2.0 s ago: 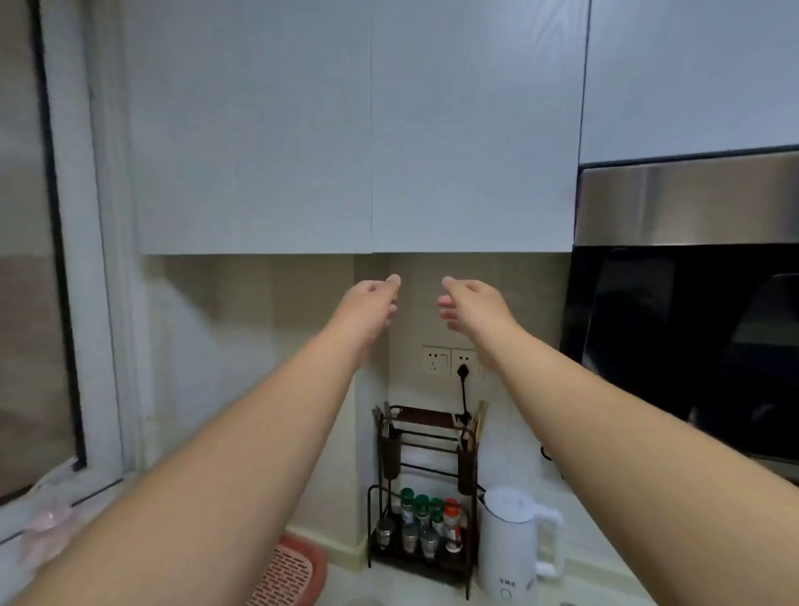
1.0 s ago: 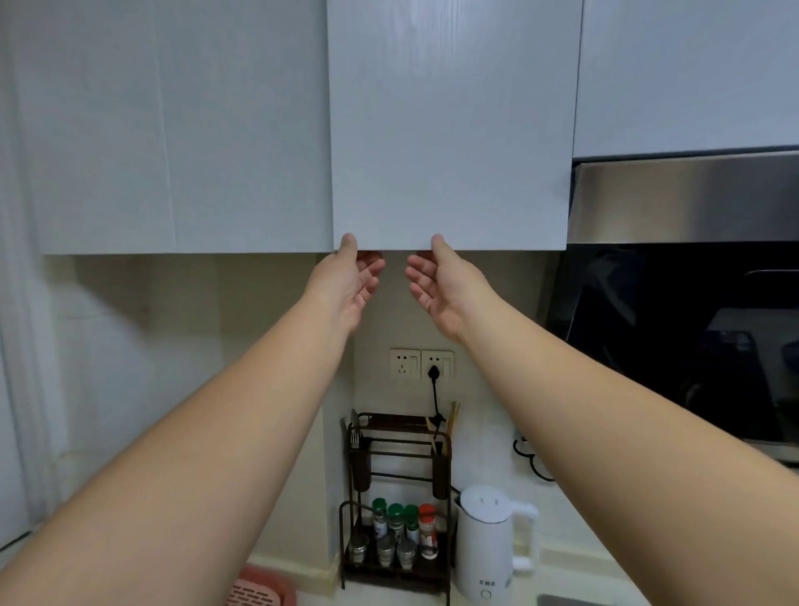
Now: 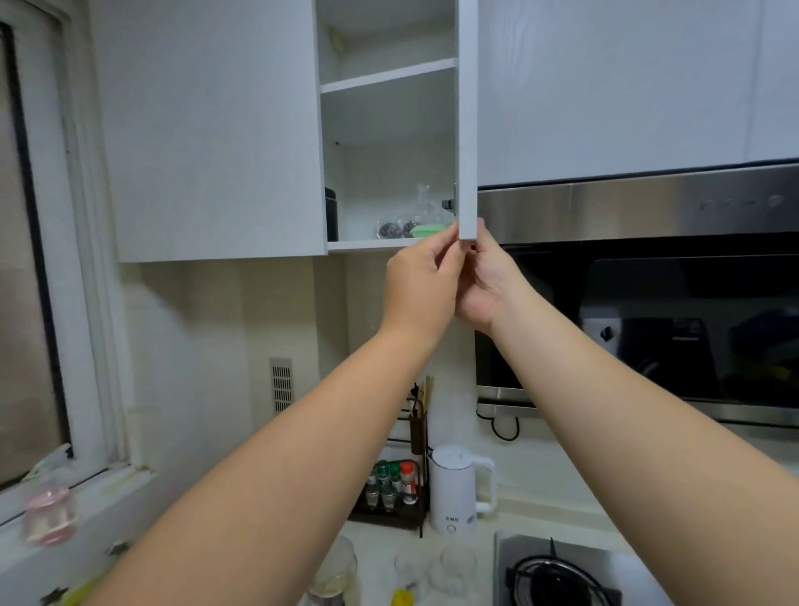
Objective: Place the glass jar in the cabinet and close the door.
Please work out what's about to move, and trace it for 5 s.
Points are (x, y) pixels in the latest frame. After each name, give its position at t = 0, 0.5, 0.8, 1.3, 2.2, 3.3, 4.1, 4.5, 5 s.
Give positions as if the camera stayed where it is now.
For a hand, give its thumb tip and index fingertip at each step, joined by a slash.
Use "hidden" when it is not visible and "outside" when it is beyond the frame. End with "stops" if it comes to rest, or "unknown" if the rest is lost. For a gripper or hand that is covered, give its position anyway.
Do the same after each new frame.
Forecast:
white cabinet door: (467, 119) (536, 128) stops
glass jar of oats: (333, 576) (333, 576) (333, 576) (313, 545) (311, 453) (329, 204) (353, 207) (360, 208) (348, 204)
left hand: (461, 242)/(471, 226) (406, 321)/(416, 323) (358, 471)/(361, 483) (316, 584)/(311, 541) (329, 493)/(319, 445) (343, 191)/(327, 153) (364, 203)/(343, 171) (365, 204)/(348, 177) (349, 201)/(346, 178)
right hand: (473, 222)/(434, 235) (437, 311)/(427, 326) (385, 464)/(381, 476) (338, 574)/(345, 535) (332, 485)/(341, 447) (352, 188)/(379, 152) (366, 188)/(392, 164) (371, 192)/(395, 169) (373, 199)/(377, 187)

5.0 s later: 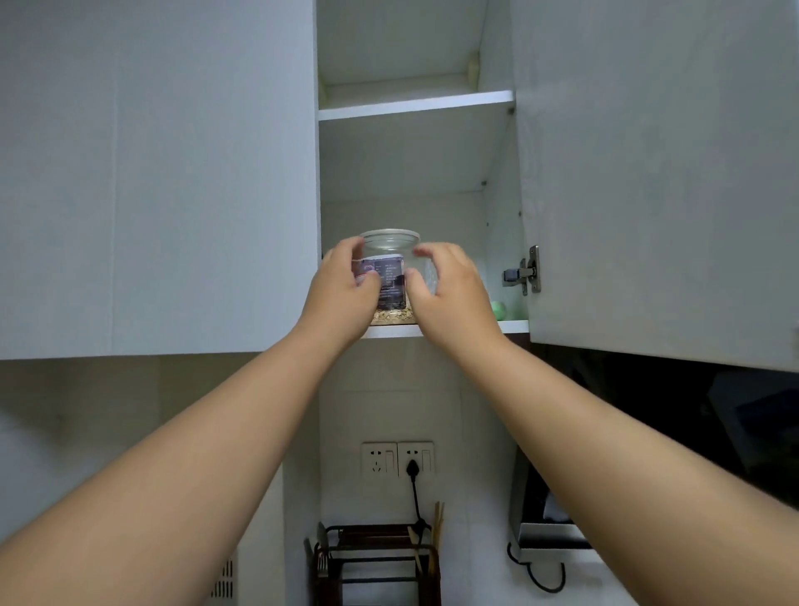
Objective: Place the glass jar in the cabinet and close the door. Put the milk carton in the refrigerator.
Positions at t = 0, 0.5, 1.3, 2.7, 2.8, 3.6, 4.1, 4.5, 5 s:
white cabinet door: (662, 175) (662, 175) (507, 112) (430, 232) (430, 236) (430, 236) hidden hidden hidden
glass jar of oats: (390, 277) (433, 280) (433, 280) hidden hidden hidden hidden hidden hidden
left hand: (370, 272)/(363, 240) (512, 372)/(512, 399) (574, 364)/(562, 381) (346, 347)/(359, 376) (346, 346)/(360, 375) (559, 604)/outside outside outside outside
right hand: (412, 271)/(413, 253) (545, 407)/(520, 408) (553, 324)/(495, 354) (386, 346)/(372, 357) (386, 345)/(373, 357) outside outside outside outside

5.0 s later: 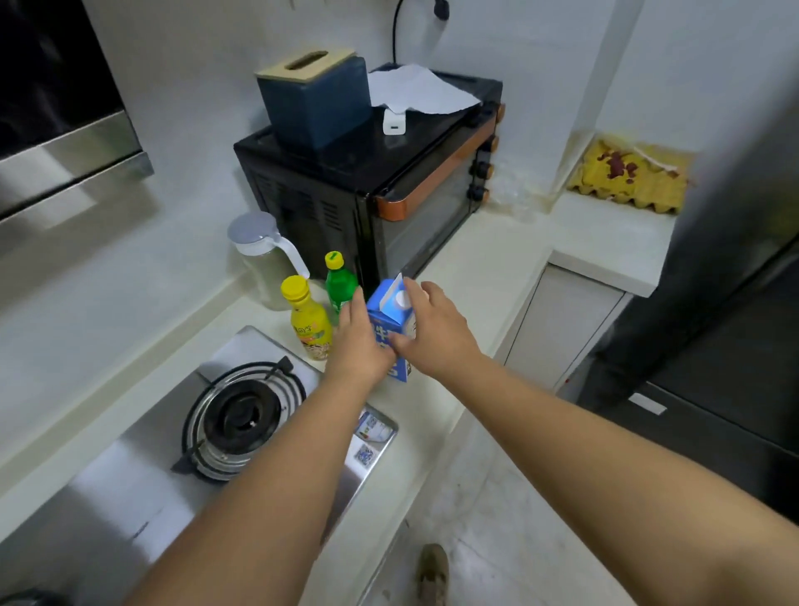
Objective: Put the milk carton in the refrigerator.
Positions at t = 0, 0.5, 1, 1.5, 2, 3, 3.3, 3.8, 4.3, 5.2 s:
blue milk carton: (392, 327) (451, 284) (494, 267) (504, 258) stops
dark gray refrigerator door: (737, 344) (737, 344) (737, 344) (737, 344) (737, 344) outside outside outside outside outside
left hand: (397, 345)/(356, 291) (451, 293)/(442, 264) (500, 284)/(487, 249) (515, 244)/(506, 190) outside outside outside outside outside unknown
right hand: (393, 336)/(408, 280) (444, 280)/(468, 235) (489, 268)/(519, 227) (520, 232)/(546, 196) outside outside outside outside outside unknown

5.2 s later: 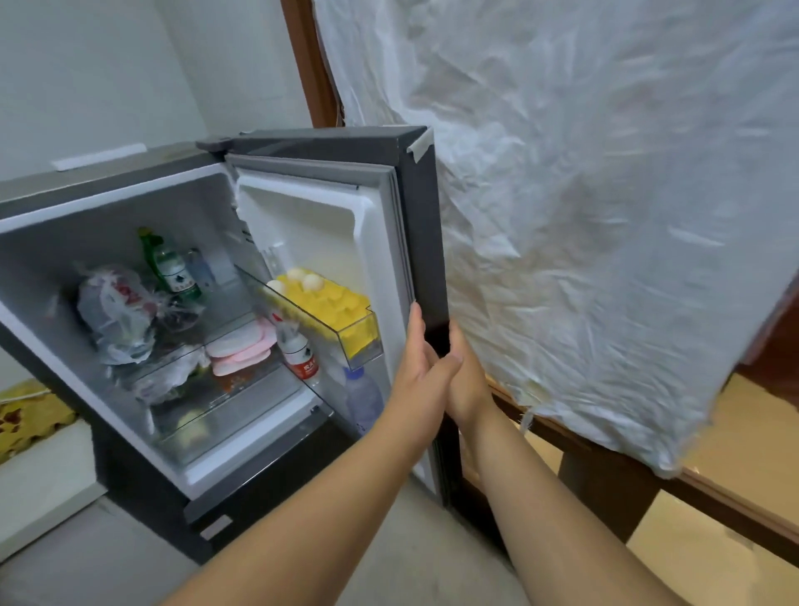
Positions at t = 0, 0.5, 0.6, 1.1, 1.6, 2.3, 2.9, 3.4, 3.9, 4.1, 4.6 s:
blue milk carton: outside outside outside outside outside outside (191, 319) (197, 265) (210, 265) stops
dark gray refrigerator door: (343, 300) (349, 288) (397, 279) stops
left hand: (460, 356)/(419, 301) (483, 343)/(452, 284) (469, 362)/(453, 307) (170, 479)/(159, 442) outside outside (184, 314)/(178, 286) (195, 255)/(189, 237) (205, 260)/(192, 241) (192, 265)/(188, 251) (196, 367)/(213, 353)
right hand: (437, 333)/(421, 314) (462, 338)/(462, 325) (448, 371)/(446, 370) (185, 482)/(186, 501) outside outside (189, 325)/(189, 279) (193, 256)/(195, 228) (205, 264)/(209, 233) (196, 277)/(207, 250) (201, 373)/(206, 356)

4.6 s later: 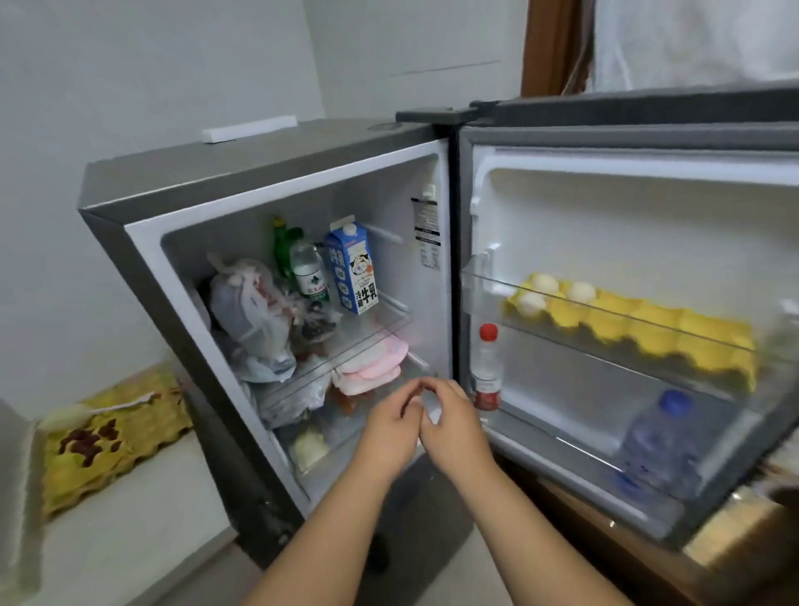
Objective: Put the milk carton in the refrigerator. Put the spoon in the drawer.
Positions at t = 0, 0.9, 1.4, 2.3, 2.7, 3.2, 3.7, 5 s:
dark gray refrigerator door: (624, 319) (626, 314) (643, 337) (377, 416) (368, 344) (362, 325) outside outside
left hand: (414, 402)/(429, 383) (791, 483)/(782, 453) (736, 498)/(754, 474) (325, 525)/(304, 491) (266, 479)/(239, 439) (249, 467)/(229, 421) (194, 538)/(218, 518) unknown
right hand: (421, 410)/(416, 386) outside (771, 460)/outside outside/(341, 516) (276, 547)/(273, 465) (254, 544)/(254, 459) (210, 579)/(190, 575) unknown

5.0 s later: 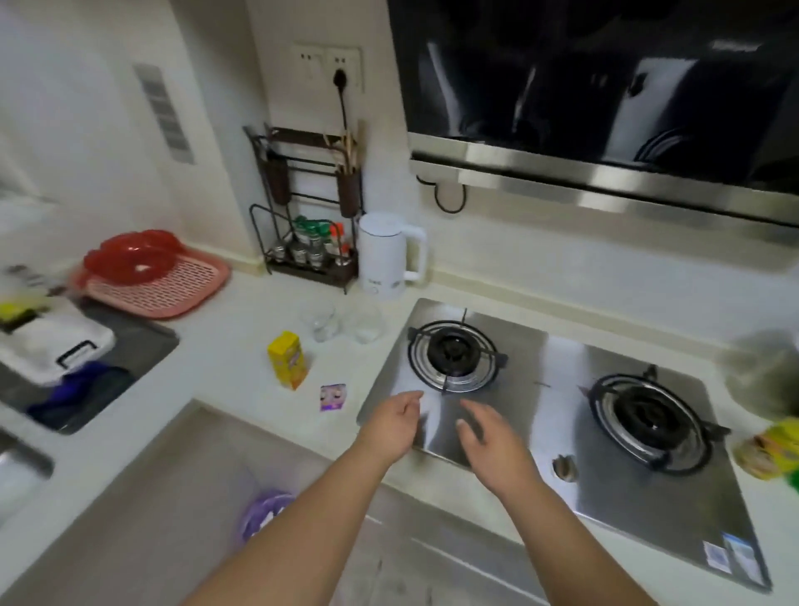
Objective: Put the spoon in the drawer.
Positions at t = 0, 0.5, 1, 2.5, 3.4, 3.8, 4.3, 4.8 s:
small metal spoon: (325, 322) (314, 310) (305, 300) (691, 577) outside outside outside outside
left hand: (414, 405)/(422, 398) (312, 317)/(318, 311) (297, 315)/(300, 310) (661, 565)/(679, 604) outside outside outside outside
right hand: (463, 423)/(462, 401) (334, 318)/(333, 304) (325, 307)/(329, 313) outside outside outside outside outside

